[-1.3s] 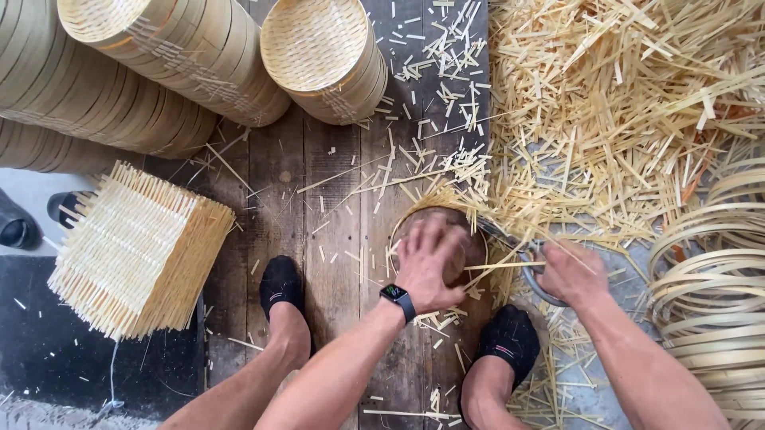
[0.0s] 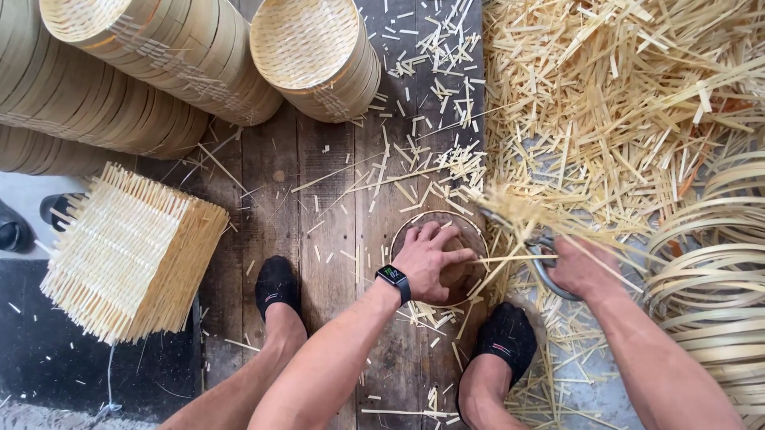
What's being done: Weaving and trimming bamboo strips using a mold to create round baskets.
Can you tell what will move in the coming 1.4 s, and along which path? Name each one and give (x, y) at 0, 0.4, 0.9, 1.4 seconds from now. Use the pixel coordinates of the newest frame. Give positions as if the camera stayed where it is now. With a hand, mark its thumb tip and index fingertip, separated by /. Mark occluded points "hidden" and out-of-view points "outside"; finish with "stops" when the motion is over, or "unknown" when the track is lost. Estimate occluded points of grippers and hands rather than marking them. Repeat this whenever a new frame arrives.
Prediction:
metal scissors: (545, 256) (606, 234) stops
round wooden mold with bamboo rim: (438, 258) (447, 258) (460, 255) (472, 250)
left hand: (441, 295)/(473, 255) (457, 215)/(448, 203) (494, 211)/(480, 206) (444, 220)/(435, 219)
right hand: (547, 260)/(558, 257) (526, 259)/(541, 243) (505, 249)/(511, 254) (518, 259)/(520, 258)

